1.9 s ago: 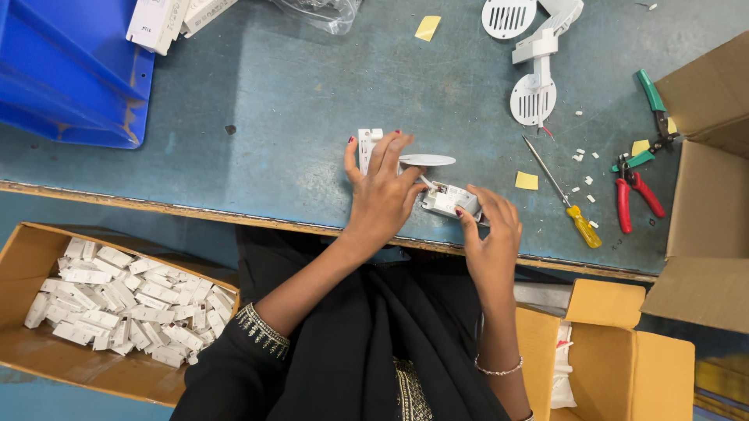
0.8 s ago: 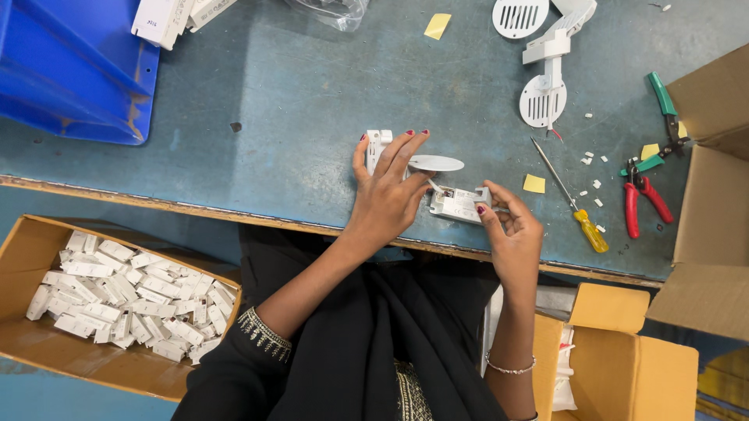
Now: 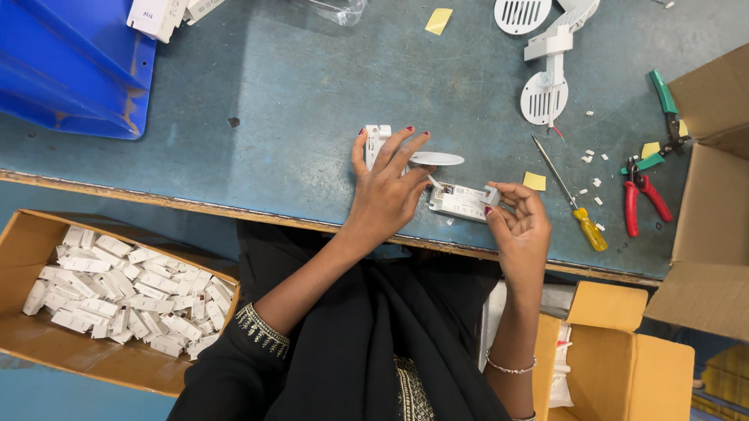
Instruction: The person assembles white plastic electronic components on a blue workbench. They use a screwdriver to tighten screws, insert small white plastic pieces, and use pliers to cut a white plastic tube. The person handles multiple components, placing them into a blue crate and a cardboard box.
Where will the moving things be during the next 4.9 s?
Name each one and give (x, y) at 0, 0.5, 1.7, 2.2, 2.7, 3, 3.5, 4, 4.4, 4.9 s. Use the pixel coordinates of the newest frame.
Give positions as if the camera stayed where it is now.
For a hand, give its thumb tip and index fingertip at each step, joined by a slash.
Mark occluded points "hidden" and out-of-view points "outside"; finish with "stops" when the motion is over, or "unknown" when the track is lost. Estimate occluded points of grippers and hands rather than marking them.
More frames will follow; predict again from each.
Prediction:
white light mount with round slotted plate: (405, 152) (404, 152) (406, 152) (408, 151) (411, 150) (411, 151) (413, 152) (402, 155) (397, 149) (406, 128)
white rectangular LED driver: (460, 202) (459, 201) (458, 203) (458, 200) (457, 199) (456, 198) (455, 198) (451, 185) (443, 177) (459, 177)
small white plastic terminal cover: (491, 195) (487, 196) (461, 192) (451, 187) (451, 187) (451, 186) (449, 188) (445, 175) hidden hidden
left hand: (428, 184)/(432, 173) (428, 184)/(432, 172) (428, 184)/(431, 171) (428, 182)/(430, 173) (428, 181)/(428, 174) (427, 183)/(428, 172) (425, 183)/(427, 176) (427, 201)/(423, 162) (430, 217)/(425, 190) (438, 194)/(428, 160)
right hand: (490, 210)/(500, 186) (484, 211)/(493, 187) (461, 204)/(467, 179) (450, 200)/(453, 174) (448, 200)/(453, 179) (452, 198)/(454, 178) (453, 199)/(451, 179) (446, 183)/(449, 163) (453, 174)/(453, 155) (448, 187)/(454, 156)

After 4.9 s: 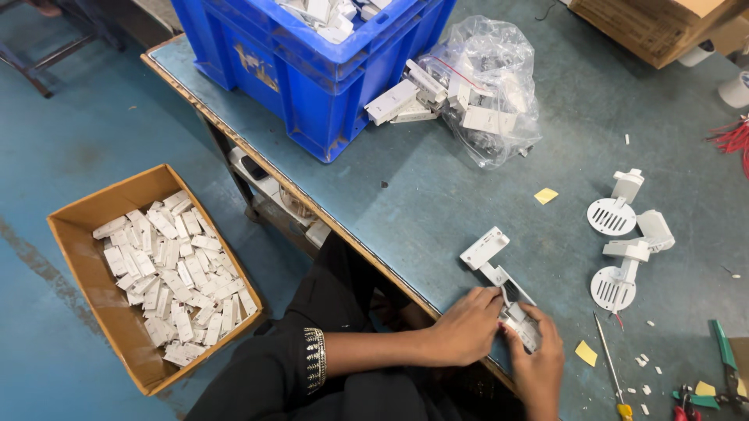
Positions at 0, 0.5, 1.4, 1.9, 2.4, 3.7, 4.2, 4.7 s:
white light mount with round slotted plate: (496, 267) (509, 271) (517, 266) (519, 267) (519, 264) (514, 279) (539, 135) (338, 8)
white rectangular LED driver: (521, 326) (521, 327) (532, 321) (534, 323) (532, 318) (526, 331) (524, 202) (315, 1)
left hand: (498, 329)/(502, 299) (524, 318)/(530, 307) (525, 308)/(539, 299) (531, 307)/(542, 300) (528, 302)/(536, 295) (512, 317)/(526, 309) (517, 142)/(542, 152) outside
right hand: (506, 329)/(523, 308) (504, 325)/(529, 308) (529, 319)/(544, 314) (529, 316)/(544, 311) (532, 313)/(542, 307) (515, 332)/(537, 323) (578, 345)/(554, 336) (568, 350)/(552, 345)

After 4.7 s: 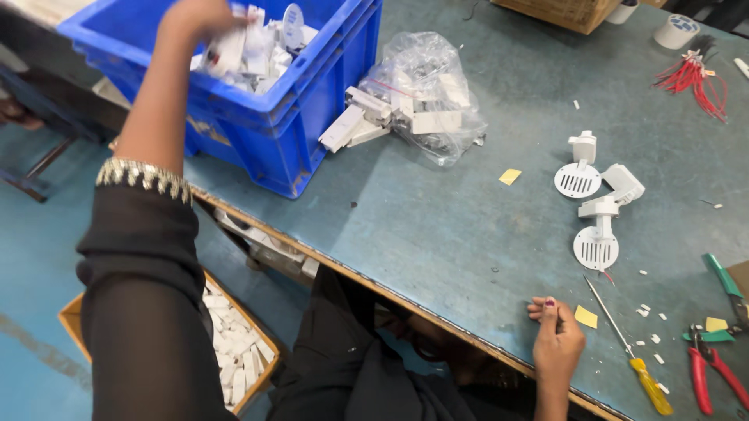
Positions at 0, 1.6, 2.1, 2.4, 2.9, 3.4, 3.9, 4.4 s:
white light mount with round slotted plate: (599, 233) (599, 233) (593, 218) (571, 204) (450, 209) (447, 218) (461, 217) (639, 239)
left hand: (252, 29)/(228, 19) (500, 335)/(519, 318) unknown
right hand: (549, 300)/(536, 300) (533, 298)/(551, 274) (588, 232)/(593, 236) (577, 212)/(569, 216) (465, 219)/(458, 227) (460, 246)/(459, 237) (482, 233)/(480, 235) (653, 249)/(648, 257)

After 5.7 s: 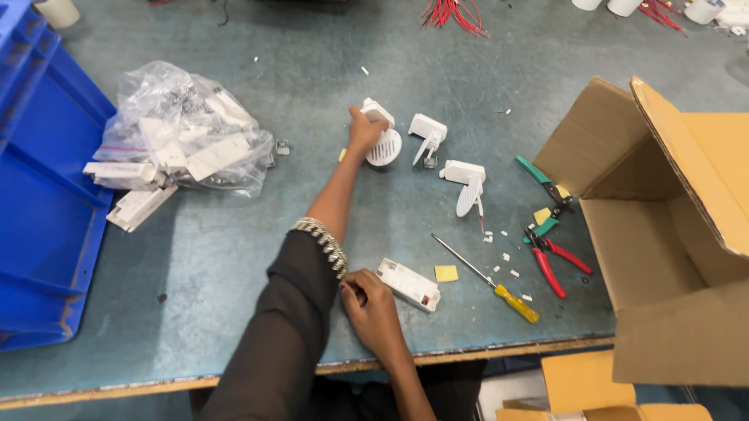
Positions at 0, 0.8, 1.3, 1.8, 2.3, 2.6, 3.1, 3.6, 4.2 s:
white light mount with round slotted plate: (379, 132) (280, 295) (278, 313) (297, 328) (306, 320) (309, 319) (304, 324) (308, 323) (289, 318)
left hand: (386, 120)/(361, 110) (284, 288)/(270, 263) (311, 360)/(304, 300) (319, 309)/(315, 305) (329, 300)/(333, 288) (336, 301)/(328, 296) (334, 303)/(322, 301) (329, 310)/(318, 310) (310, 307)/(303, 289)
right hand: (346, 287)/(346, 284) (322, 324)/(320, 322) (328, 331)/(320, 336) (354, 327)/(347, 340) (352, 323)/(346, 313) (344, 318)/(340, 318) (346, 322)/(341, 310) (343, 321)/(340, 318) (346, 322)/(344, 317)

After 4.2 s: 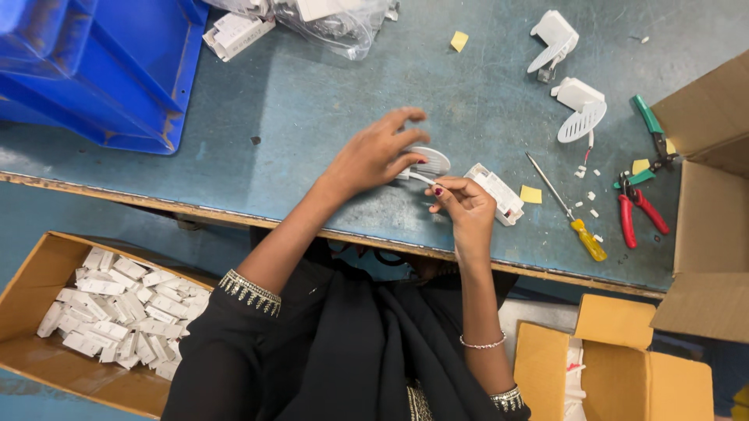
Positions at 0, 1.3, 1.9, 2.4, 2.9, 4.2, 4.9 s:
white light mount with round slotted plate: (412, 160) (404, 160) (410, 160) (411, 158) (408, 155) (401, 149) (404, 149)
left hand: (423, 159)/(421, 140) (430, 181)/(427, 177) (431, 180)/(429, 178) (436, 182)/(436, 176) (425, 178)/(425, 175) (427, 183)/(428, 170) (427, 184)/(434, 176)

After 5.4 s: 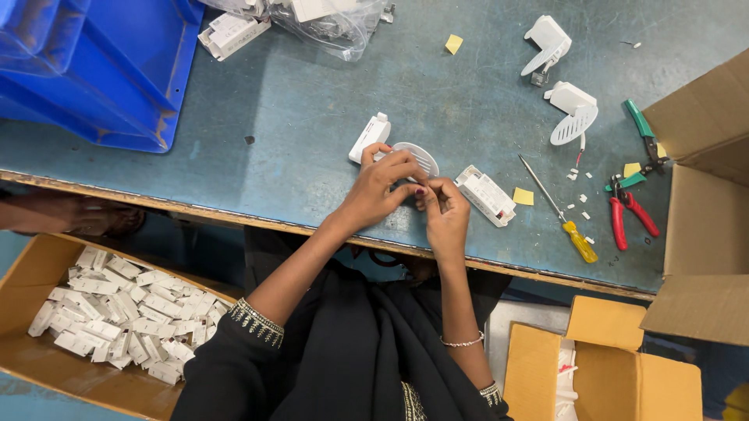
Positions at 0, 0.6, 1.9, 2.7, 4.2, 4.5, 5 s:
white light mount with round slotted plate: (394, 151) (389, 157) (397, 156) (398, 156) (361, 195) (366, 193) (373, 189)
white rectangular LED driver: (486, 195) (486, 195) (486, 195) (436, 222) stops
yellow-handled screwdriver: (563, 220) (563, 220) (563, 220) (563, 220) (609, 283) (540, 253) (507, 239)
left hand: (420, 190)/(421, 182) (413, 185)/(413, 178) (416, 190)/(413, 181) (419, 187)/(418, 179) (396, 222)/(400, 209) (395, 221)/(405, 207) (400, 218)/(414, 207)
right hand: (422, 186)/(418, 187) (422, 186)/(419, 191) (427, 188)/(424, 192) (463, 233)/(480, 196) (731, 316)/(642, 298) (683, 269)/(587, 282) (642, 245)/(560, 263)

